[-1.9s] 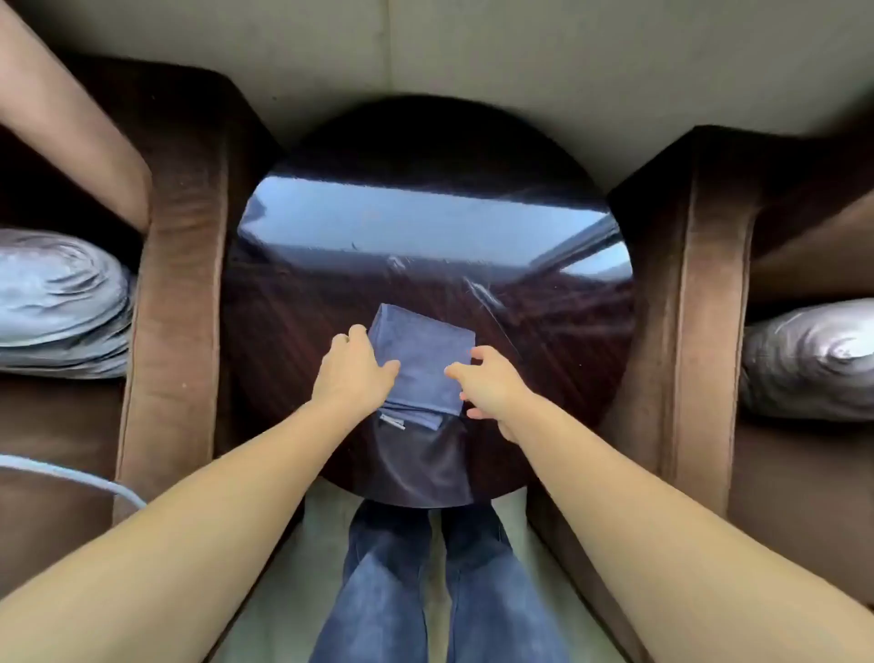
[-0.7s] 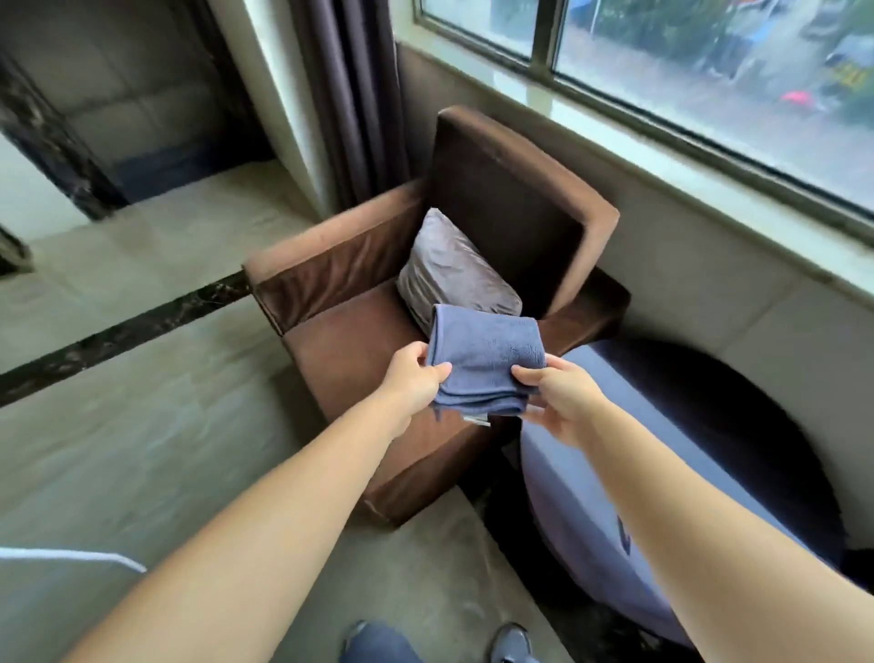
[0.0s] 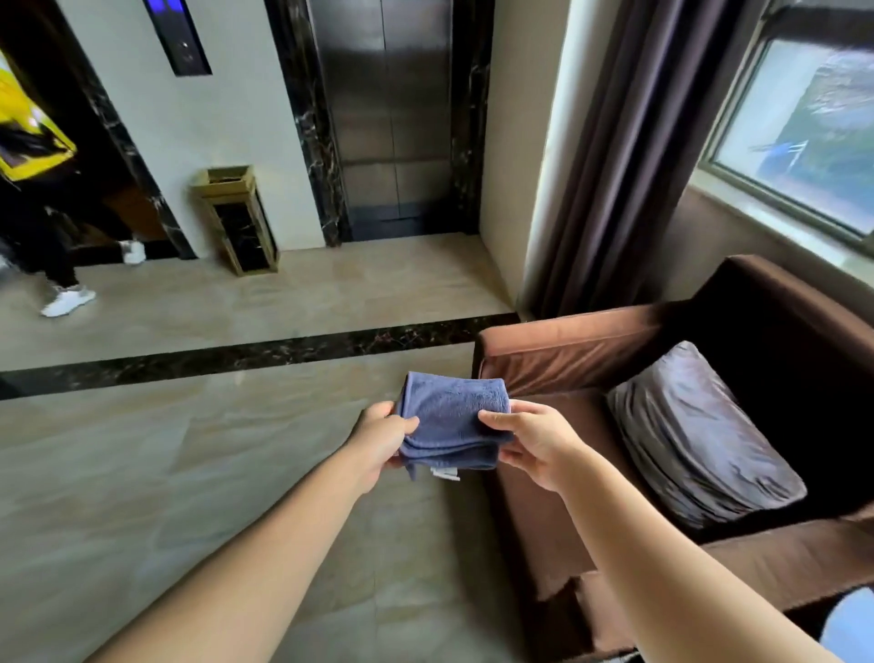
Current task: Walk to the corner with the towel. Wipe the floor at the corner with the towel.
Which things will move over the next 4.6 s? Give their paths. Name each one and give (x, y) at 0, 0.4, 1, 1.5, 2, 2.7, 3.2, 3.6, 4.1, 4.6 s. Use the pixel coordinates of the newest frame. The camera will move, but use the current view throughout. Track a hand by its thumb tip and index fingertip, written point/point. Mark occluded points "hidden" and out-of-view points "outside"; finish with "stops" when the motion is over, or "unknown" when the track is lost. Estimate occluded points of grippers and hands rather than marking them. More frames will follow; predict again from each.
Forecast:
folded blue-gray towel: (452, 420) (411, 342) (400, 267) (434, 217) (473, 202) (498, 293) (494, 297) (492, 301) (490, 288) (488, 294)
left hand: (413, 423)/(419, 417) (384, 347)/(388, 343) (383, 270)/(386, 271) (420, 218)/(424, 220) (471, 198)/(470, 211) (491, 296)/(492, 293) (491, 300)/(489, 298) (476, 295)/(467, 289) stops
right hand: (478, 419)/(480, 409) (428, 337)/(433, 333) (415, 250)/(416, 257) (444, 210)/(447, 210) (482, 200)/(487, 196) (505, 292)/(507, 289) (501, 297)/(503, 293) (482, 302)/(489, 298) (480, 288)/(484, 283) (479, 295)/(481, 290)

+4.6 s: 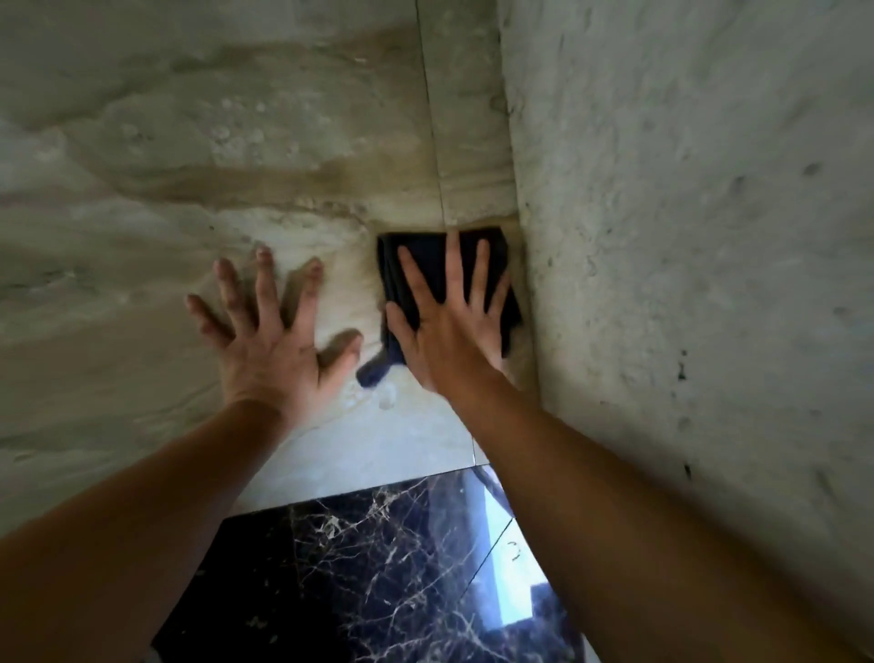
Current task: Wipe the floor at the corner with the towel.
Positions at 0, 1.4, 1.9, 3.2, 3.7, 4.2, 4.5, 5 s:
folded blue-gray towel: (447, 295) (450, 198) (462, 377) outside outside outside outside outside
left hand: (355, 336)/(309, 264) (360, 331)/(315, 257) (352, 352)/(319, 267) outside outside outside outside outside
right hand: (394, 306)/(412, 250) (393, 204)/(413, 153) (415, 408)/(423, 341) outside outside outside outside outside

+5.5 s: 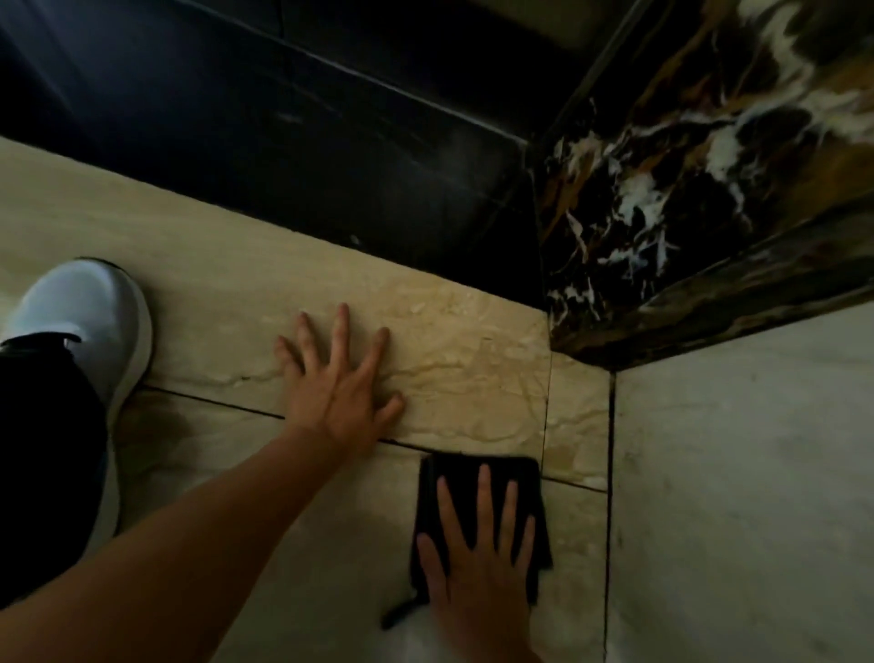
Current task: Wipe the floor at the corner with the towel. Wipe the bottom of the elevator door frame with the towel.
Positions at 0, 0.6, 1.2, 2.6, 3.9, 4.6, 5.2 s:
folded blue-gray towel: (481, 526) (471, 199) (492, 334) (550, 619) hidden hidden outside
left hand: (406, 393)/(386, 319) (381, 326)/(356, 266) (377, 320)/(357, 262) (512, 650)/(534, 545) unknown
right hand: (421, 536)/(444, 482) (429, 196)/(443, 168) (450, 344)/(458, 302) outside/(604, 572) unknown

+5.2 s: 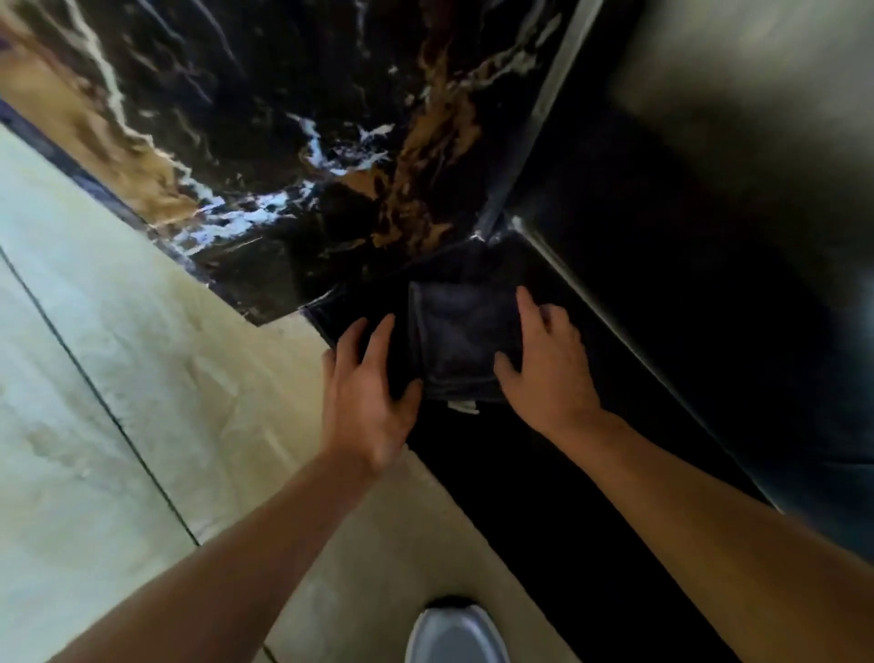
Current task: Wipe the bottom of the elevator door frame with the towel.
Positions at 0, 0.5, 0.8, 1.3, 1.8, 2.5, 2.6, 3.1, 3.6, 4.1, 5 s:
folded blue-gray towel: (467, 340) (396, 337) (493, 297) (507, 304) (549, 321) (370, 380) (357, 388) (143, 361) (79, 240) (41, 171) (37, 222)
left hand: (417, 381)/(386, 313) (360, 447)/(303, 387) (333, 467)/(275, 400) (320, 464)/(264, 403) (328, 464)/(274, 403) (332, 463)/(273, 403) (289, 452)/(214, 395) (18, 406)/outside (31, 413)/outside (55, 404)/outside (22, 395)/outside
right hand: (492, 351)/(520, 284) (332, 347)/(349, 298) (448, 293)/(462, 257) (464, 296)/(467, 256) (510, 306)/(529, 268) (316, 413)/(308, 367) (324, 428)/(296, 398) (125, 414)/(88, 401) (14, 273)/outside outside outside

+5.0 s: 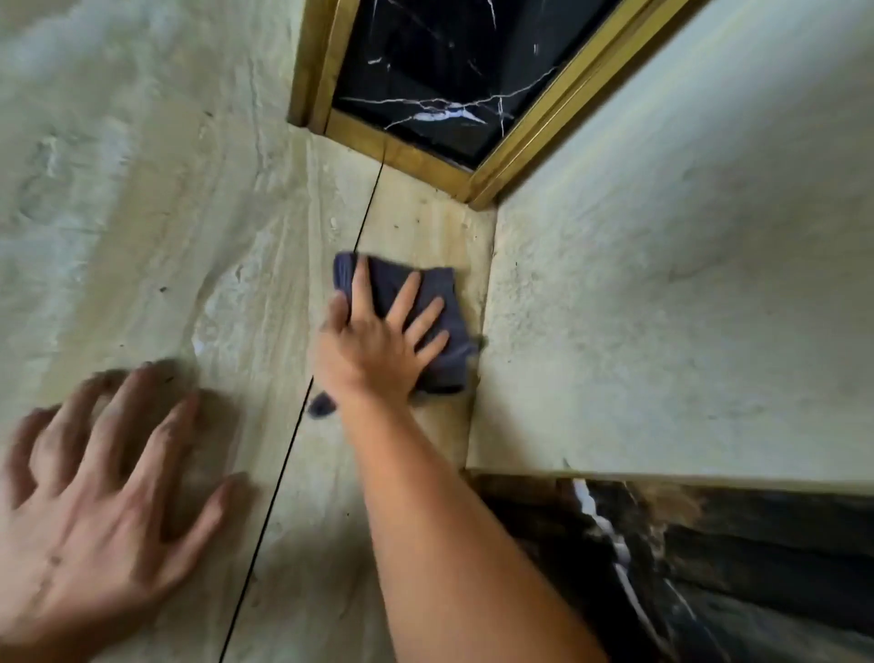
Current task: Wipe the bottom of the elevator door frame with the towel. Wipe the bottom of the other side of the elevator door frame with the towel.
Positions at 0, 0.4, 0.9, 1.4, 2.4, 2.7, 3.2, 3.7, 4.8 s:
folded blue-gray towel: (402, 325) (384, 491) outside outside hidden hidden hidden outside outside
left hand: (241, 486)/(191, 405) (239, 502)/(198, 420) (234, 583)/(219, 515) outside unknown
right hand: (338, 297)/(361, 258) (300, 522)/(320, 452) outside/(308, 584) outside unknown

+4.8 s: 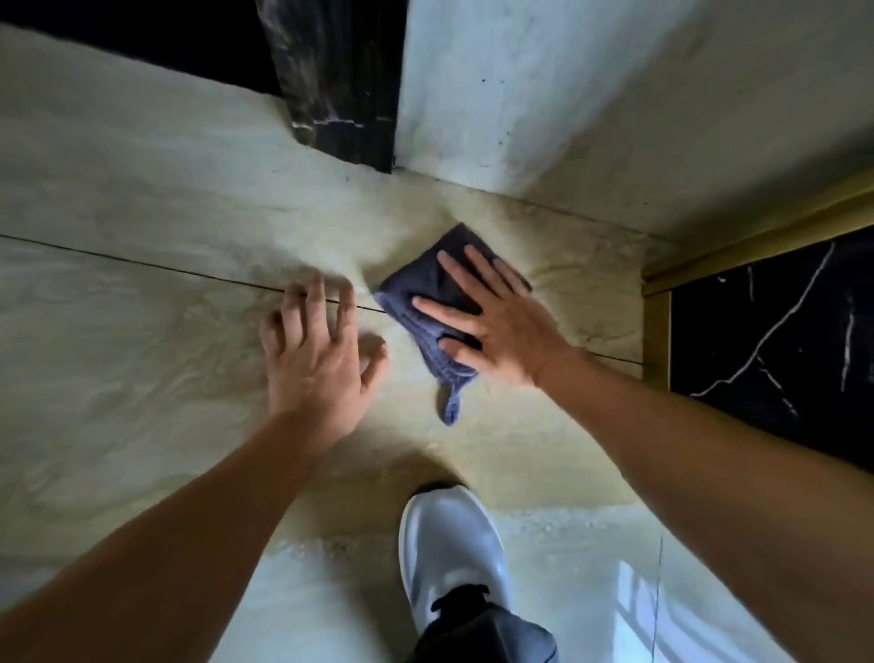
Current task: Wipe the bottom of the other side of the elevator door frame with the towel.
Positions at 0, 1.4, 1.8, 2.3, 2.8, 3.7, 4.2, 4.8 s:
folded blue-gray towel: (451, 303) (449, 304) (370, 278) (229, 86) (200, 54) (192, 35) (247, 247) (89, 192)
left hand: (374, 346)/(338, 290) (295, 294)/(242, 248) (205, 287)/(125, 243) (149, 136)/(90, 90) (152, 131)/(107, 98) (118, 124)/(93, 89) (217, 301)/(199, 285) (32, 190)/(49, 187)
right hand: (444, 334)/(421, 290) (411, 336)/(416, 282) (327, 302)/(341, 251) (179, 92)/(187, 35) (141, 68)/(153, 14) (154, 65)/(146, 12) (225, 252)/(217, 241) (72, 125)/(72, 91)

